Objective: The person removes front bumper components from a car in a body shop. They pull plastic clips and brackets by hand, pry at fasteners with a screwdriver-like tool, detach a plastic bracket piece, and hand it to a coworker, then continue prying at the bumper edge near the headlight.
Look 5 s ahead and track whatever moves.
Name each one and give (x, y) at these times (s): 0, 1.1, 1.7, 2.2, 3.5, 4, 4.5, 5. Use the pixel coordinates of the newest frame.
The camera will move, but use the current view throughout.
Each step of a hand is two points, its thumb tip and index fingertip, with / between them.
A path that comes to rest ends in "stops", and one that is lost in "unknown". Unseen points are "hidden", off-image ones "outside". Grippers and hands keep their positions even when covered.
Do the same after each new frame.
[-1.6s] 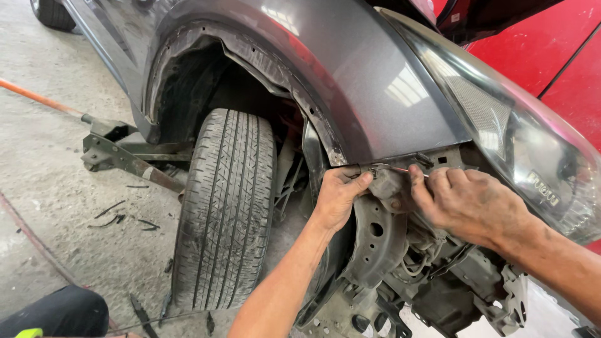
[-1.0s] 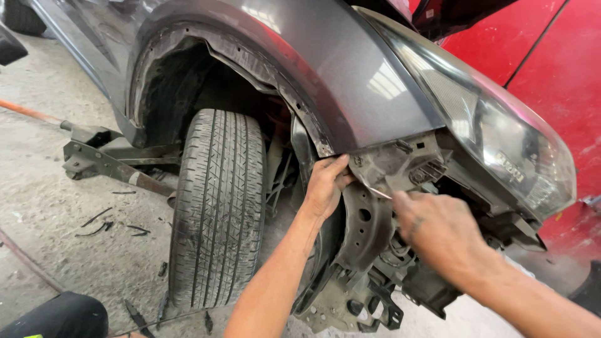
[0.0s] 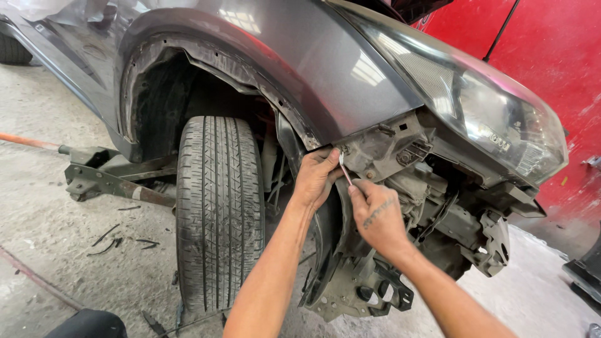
small silver wrench: (347, 177) (338, 177) (345, 175) (347, 177) (374, 148) stops
left hand: (335, 150)/(347, 151) (335, 149)/(347, 154) (336, 147)/(347, 151) (337, 147)/(347, 150) (343, 149)/(353, 147) (348, 154)/(354, 148) (341, 147)/(353, 146) (347, 151)/(355, 147)
right hand: (351, 186)/(352, 185) (338, 188)/(334, 188) (350, 187)/(342, 185) (353, 190)/(353, 184) (398, 165)/(397, 155) (408, 169)/(383, 143) (397, 161)/(392, 145) (407, 164)/(380, 138)

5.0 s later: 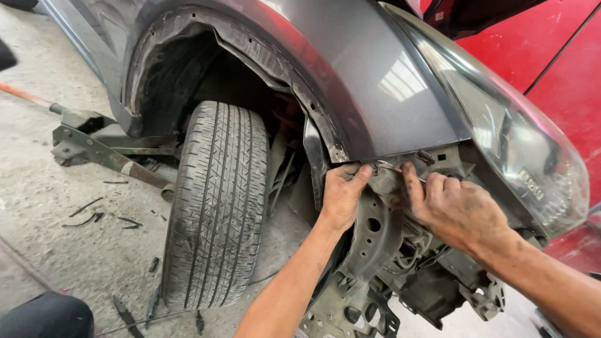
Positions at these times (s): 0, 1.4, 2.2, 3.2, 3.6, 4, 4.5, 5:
small silver wrench: (399, 170) (399, 166) (412, 165) (402, 166) (397, 168) (396, 167) (387, 184) (385, 187)
left hand: (368, 168)/(376, 166) (366, 164)/(379, 165) (367, 165)/(379, 166) (360, 168)/(374, 168) (353, 163)/(367, 157) (355, 163)/(369, 158) stops
right hand: (431, 194)/(408, 162) (440, 189)/(404, 156) (441, 191)/(420, 159) (446, 183)/(415, 161) (431, 187)/(407, 161) (423, 184)/(401, 160) (419, 209)/(405, 182) (409, 203)/(412, 202)

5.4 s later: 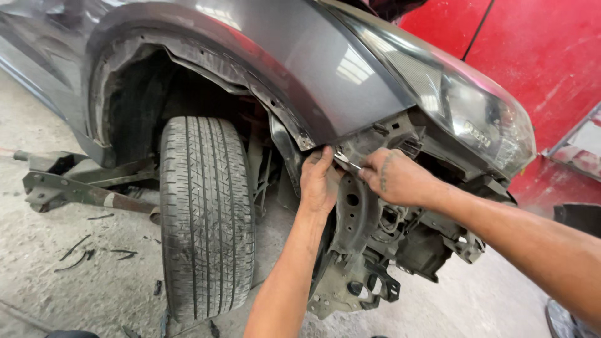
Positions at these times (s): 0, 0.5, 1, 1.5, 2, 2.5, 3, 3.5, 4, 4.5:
small silver wrench: (355, 166) (347, 169) (338, 173) (331, 172) (358, 157) (359, 153) (361, 138) (363, 143) stops
left hand: (326, 147)/(337, 144) (325, 150)/(335, 147) (323, 152)/(334, 154) (325, 149)/(335, 149) (329, 149)/(338, 147) (333, 151)/(341, 144) (333, 149)/(343, 145) (332, 149)/(344, 145) (335, 150)/(346, 146) (338, 152)/(346, 144)
right hand: (360, 171)/(366, 173) (355, 177)/(352, 187) (340, 180)/(340, 197) (336, 184)/(325, 186) (369, 169)/(370, 165) (383, 170)/(370, 153) (382, 148)/(370, 134) (392, 149)/(367, 132) (398, 159)/(381, 136) (399, 163)/(374, 133)

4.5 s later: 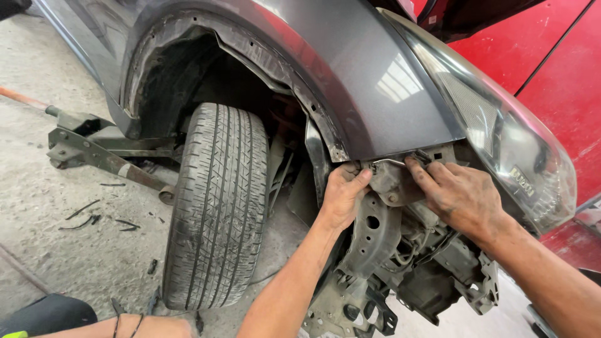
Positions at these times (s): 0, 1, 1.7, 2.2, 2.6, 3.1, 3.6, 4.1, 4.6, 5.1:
small silver wrench: (399, 163) (396, 182) (399, 176) (398, 173) (397, 169) (396, 168) (422, 174) (405, 169) (356, 210) (343, 179)
left hand: (368, 171)/(377, 163) (365, 168)/(376, 165) (368, 169)/(378, 166) (368, 170)/(379, 165) (370, 169)/(379, 165) (359, 164)/(375, 159) (353, 164)/(366, 151) (356, 167)/(366, 161) (358, 197)/(363, 190) (355, 170)/(356, 170)
right hand: (429, 194)/(410, 158) (421, 211)/(392, 175) (429, 199)/(392, 167) (435, 202)/(390, 166) (439, 193)/(391, 160) (435, 185)/(390, 158) (457, 201)/(424, 164) (426, 188)/(412, 164) (357, 221)/(348, 212) (345, 217)/(345, 197)

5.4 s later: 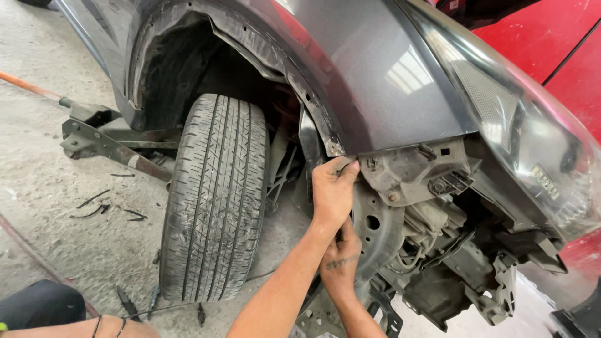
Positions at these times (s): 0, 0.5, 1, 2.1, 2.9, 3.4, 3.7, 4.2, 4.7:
small silver wrench: (342, 170) (339, 173) (338, 172) (318, 176) (320, 176) (319, 178) (319, 179) (341, 162) hidden
left hand: (358, 162)/(358, 170) (359, 167)/(363, 170) (354, 171)/(358, 167) (359, 164)/(361, 168) (361, 166)/(364, 169) (362, 164)/(365, 168) (363, 165)/(364, 168) (347, 169)/(350, 164) (333, 298)/(337, 298)
right hand: (330, 229)/(329, 218) (313, 221)/(312, 221) (312, 219)/(320, 220) (293, 224)/(308, 198) (323, 269)/(316, 238) (375, 166)/(388, 161) (379, 167)/(390, 163) (414, 198)/(416, 198) (333, 310)/(338, 300)

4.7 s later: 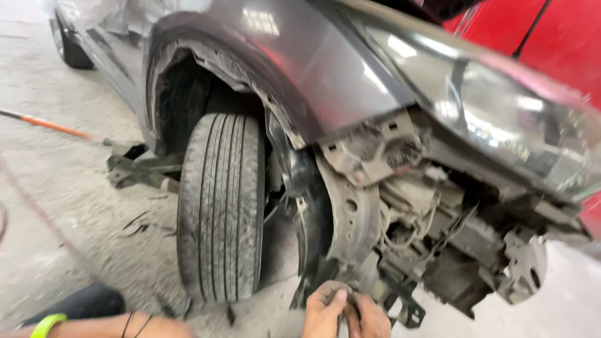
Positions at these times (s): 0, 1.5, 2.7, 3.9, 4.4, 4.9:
left hand: (344, 291)/(348, 290) outside outside outside stops
right hand: (348, 304)/(352, 293) outside outside outside outside outside

